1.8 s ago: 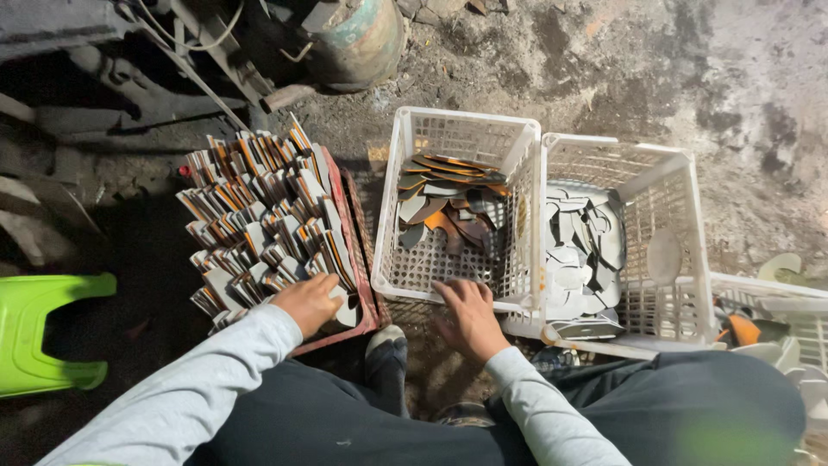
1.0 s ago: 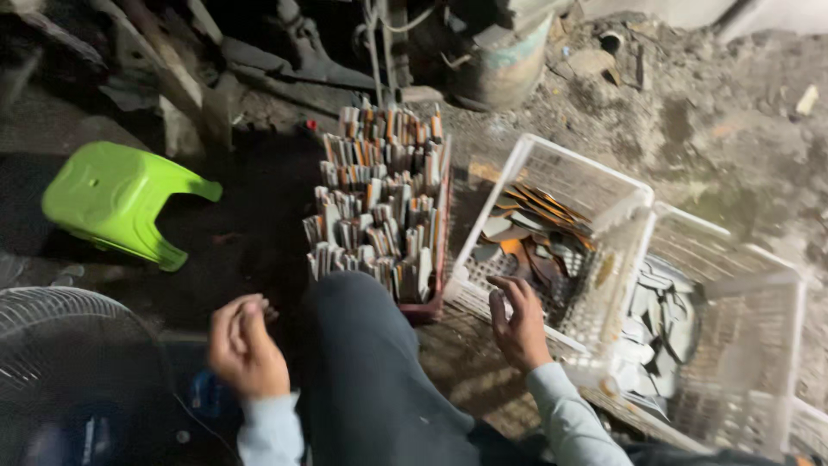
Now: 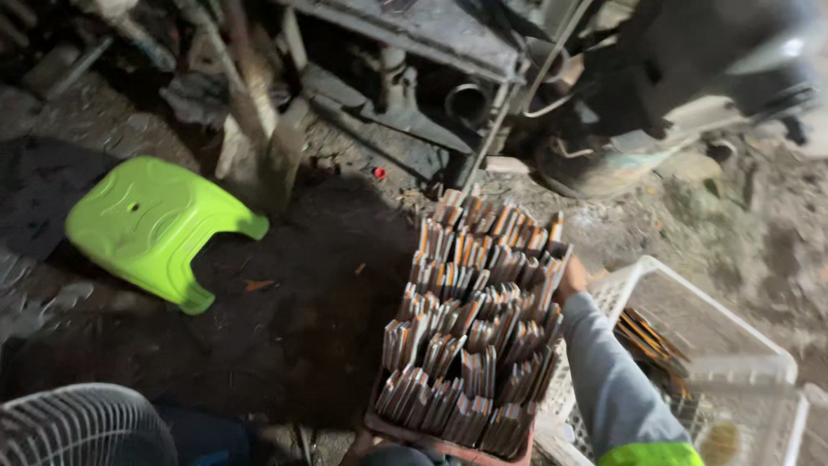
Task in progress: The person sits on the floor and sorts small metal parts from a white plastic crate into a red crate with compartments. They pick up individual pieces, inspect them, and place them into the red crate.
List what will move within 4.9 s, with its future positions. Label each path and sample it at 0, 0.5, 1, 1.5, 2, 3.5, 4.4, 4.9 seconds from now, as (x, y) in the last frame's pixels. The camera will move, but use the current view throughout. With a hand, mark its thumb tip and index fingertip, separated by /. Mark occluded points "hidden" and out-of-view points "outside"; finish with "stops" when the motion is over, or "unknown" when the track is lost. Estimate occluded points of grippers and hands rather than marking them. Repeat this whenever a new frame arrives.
red crate packed with flat parts: (476, 324) (470, 314) (388, 282) (308, 280) (385, 306) stops
red crate with open compartments: (487, 340) (487, 340) (487, 340) (487, 340) (462, 353) outside outside outside
left hand: (369, 381)/(381, 391) (366, 380)/(382, 379) (248, 392)/(262, 382) (199, 365)/(207, 356) (412, 384)/(393, 385) outside outside (781, 454)/(743, 415)
right hand: (562, 242)/(543, 251) (556, 245)/(538, 254) (482, 196)/(464, 203) (396, 213)/(390, 202) (528, 453)/(515, 438) outside outside outside

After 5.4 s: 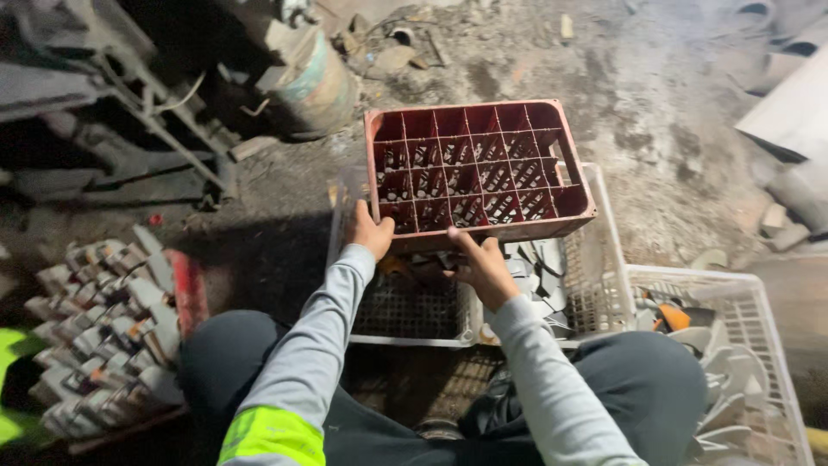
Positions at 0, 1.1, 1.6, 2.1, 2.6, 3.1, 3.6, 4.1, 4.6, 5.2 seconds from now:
red crate with open compartments: (476, 175) (263, 288) (276, 287) (267, 290) (274, 320) (263, 308) stops
stack of curved gray metal pieces: hidden hidden hidden hidden hidden hidden hidden hidden (396, 258) (317, 204)
left hand: (385, 218)/(363, 203) (290, 332)/(280, 338) (267, 320)/(255, 311) (310, 355)/(286, 324) (306, 339)/(295, 326) (380, 276)/(380, 269) (372, 239)/(369, 228) (358, 240)/(354, 233) (382, 276)/(369, 241) (321, 221)/(332, 237)
right hand: (456, 232)/(468, 233) (391, 338)/(384, 330) (389, 337)/(388, 331) (388, 345)/(388, 332) (387, 336)/(385, 331) (474, 251)/(469, 245) (423, 242)/(428, 234) (431, 249)/(436, 243) (416, 252)/(409, 247) (395, 214)/(394, 207)

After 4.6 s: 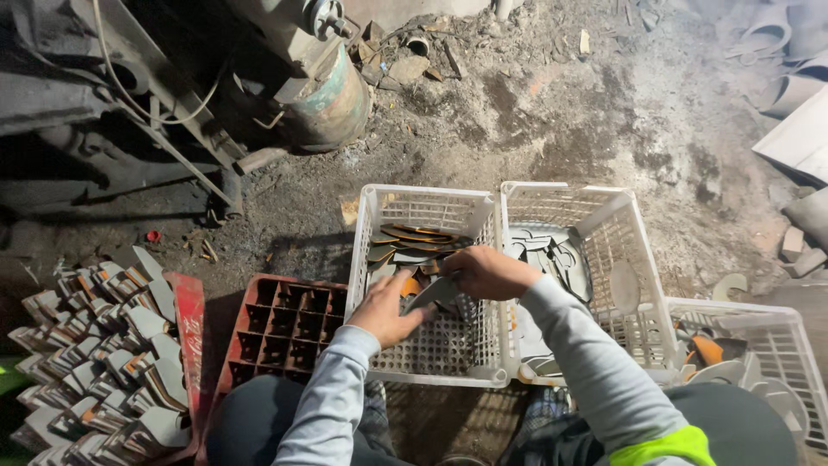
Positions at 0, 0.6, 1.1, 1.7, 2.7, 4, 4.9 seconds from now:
stack of curved gray metal pieces: (435, 291) (355, 236) (372, 256) (427, 248) (387, 252) (396, 277) (435, 268)
left hand: (421, 311)/(404, 271) (361, 256)/(369, 270) (344, 240)/(383, 267) (432, 283)/(427, 254) (381, 230)/(383, 219) (381, 245)/(380, 245) (418, 250)/(422, 239)
right hand: (457, 285)/(449, 280) (418, 235)/(416, 227) (425, 250)/(419, 235) (461, 285)/(456, 270) (383, 284)/(379, 274) (464, 275)/(461, 275) (453, 299)/(447, 265)

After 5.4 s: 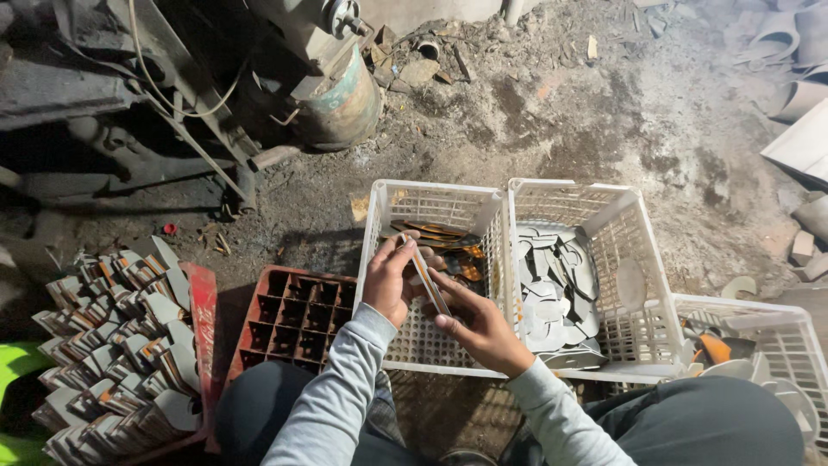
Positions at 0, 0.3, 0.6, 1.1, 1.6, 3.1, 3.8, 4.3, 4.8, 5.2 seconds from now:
stack of curved gray metal pieces: (426, 276) (419, 273) (409, 284) (382, 270) (238, 236) (268, 263) stops
stack of curved gray metal pieces: hidden hidden hidden hidden hidden hidden (403, 277) (359, 199) (345, 211) (379, 246)
left hand: (410, 242)/(416, 233) (405, 246)/(410, 231) (387, 244)/(395, 229) (375, 245)/(353, 223) (229, 233)/(212, 211) (348, 206)/(335, 192) (376, 227)/(366, 209) (361, 198)/(366, 218) (324, 181)/(355, 189) (378, 203)/(387, 210)
right hand: (437, 322)/(433, 273) (432, 328)/(430, 274) (419, 347)/(412, 283) (394, 342)/(378, 280) (386, 338)/(382, 296) (410, 287)/(403, 286) (414, 286)/(412, 282) (408, 238)/(405, 236) (376, 282)/(380, 283) (452, 267)/(435, 254)

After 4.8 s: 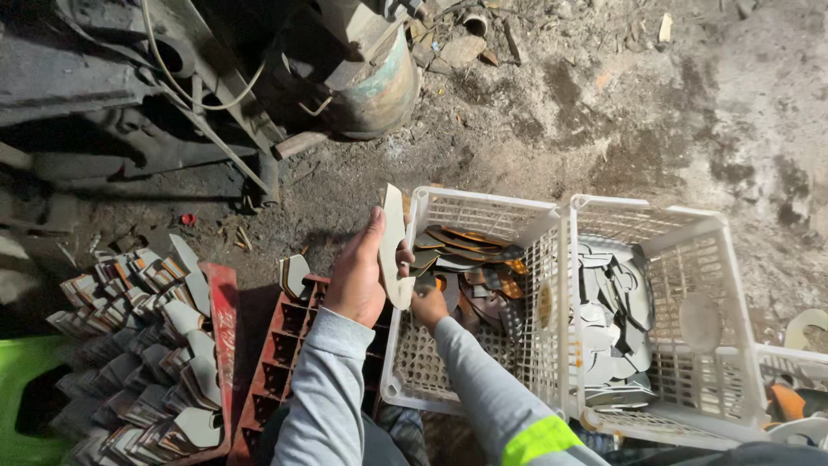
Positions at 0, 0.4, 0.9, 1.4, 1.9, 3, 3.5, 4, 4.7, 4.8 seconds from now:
stack of curved gray metal pieces: (393, 246) (430, 290) (482, 290) (427, 277) (415, 259) (509, 316) (531, 347) (519, 341) (512, 333) (521, 337)
left hand: (372, 212)/(404, 218) (433, 239)/(438, 242) (466, 254)/(478, 250) (412, 232)/(413, 209) (418, 220)/(413, 199) (519, 295)/(501, 293) (528, 316)/(511, 279) (504, 298)/(503, 279) (490, 297)/(499, 286) (503, 304)/(508, 283)
right hand: (406, 292)/(409, 292) (502, 304)/(485, 288) (519, 365)/(489, 323) (526, 253)/(515, 244) (426, 250)/(424, 258) (554, 358)/(543, 346) (555, 356)/(555, 329) (537, 370)/(536, 336) (519, 378)/(514, 331) (530, 388)/(525, 332)

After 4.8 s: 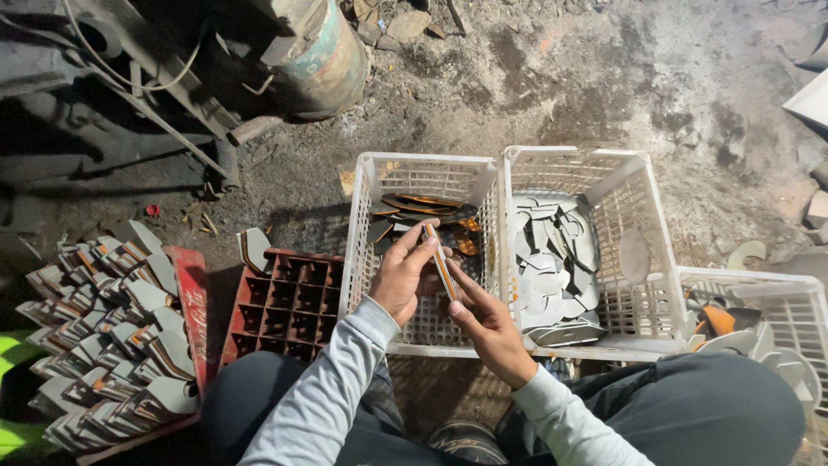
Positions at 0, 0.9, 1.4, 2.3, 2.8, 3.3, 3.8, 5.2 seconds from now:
stack of curved gray metal pieces: (441, 263) (366, 253) (251, 243) (264, 241) stops
stack of curved gray metal pieces: hidden hidden hidden hidden (438, 244) (368, 209) (341, 198) (397, 252)
left hand: (430, 240)/(437, 224) (358, 231)/(357, 203) (248, 244)/(242, 223) (371, 190)/(356, 169) (391, 221)/(377, 205) (366, 184)/(342, 175) (345, 160)/(348, 159) (398, 193)/(421, 198)
right hand: (452, 305)/(449, 262) (422, 332)/(418, 271) (410, 345)/(413, 297) (427, 256)/(432, 249) (442, 247)/(446, 249) (399, 260)/(398, 244) (424, 226)/(421, 227) (406, 229)/(400, 220)

